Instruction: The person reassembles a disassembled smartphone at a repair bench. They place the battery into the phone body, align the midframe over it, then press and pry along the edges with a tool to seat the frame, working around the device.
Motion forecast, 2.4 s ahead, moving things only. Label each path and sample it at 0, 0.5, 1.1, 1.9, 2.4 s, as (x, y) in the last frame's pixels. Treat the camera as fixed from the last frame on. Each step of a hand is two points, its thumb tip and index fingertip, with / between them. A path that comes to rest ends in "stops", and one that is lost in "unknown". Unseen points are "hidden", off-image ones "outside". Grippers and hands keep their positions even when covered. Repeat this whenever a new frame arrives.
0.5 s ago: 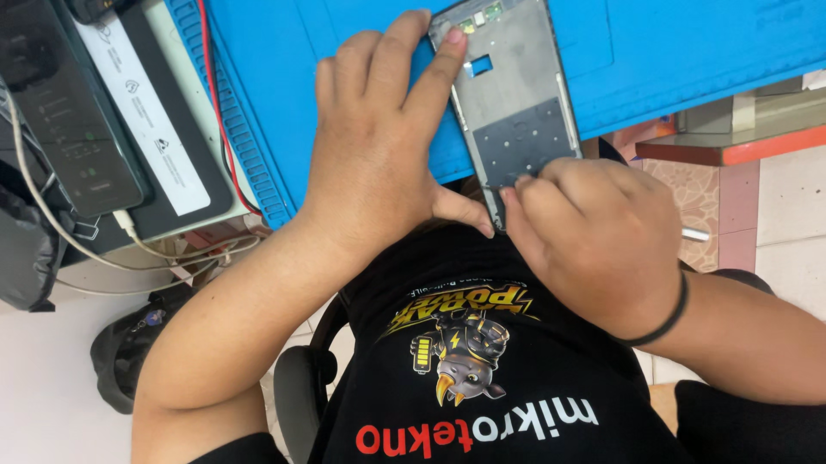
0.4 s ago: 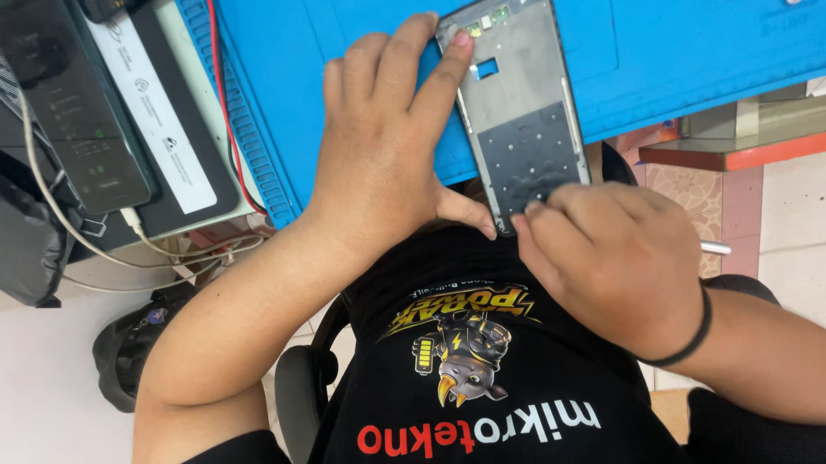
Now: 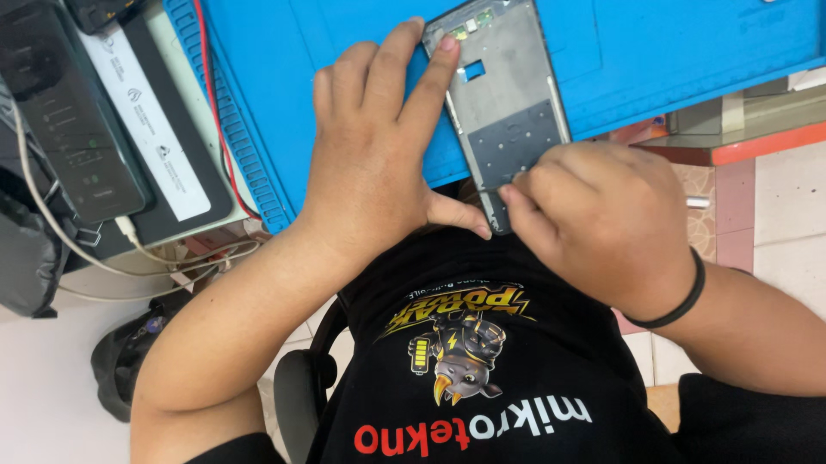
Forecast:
silver metal pry tool: (696, 202) (699, 207) (713, 146) (718, 179) (716, 184)
right hand: (513, 194)/(550, 203) (510, 192)/(541, 196) (527, 225)/(556, 215) stops

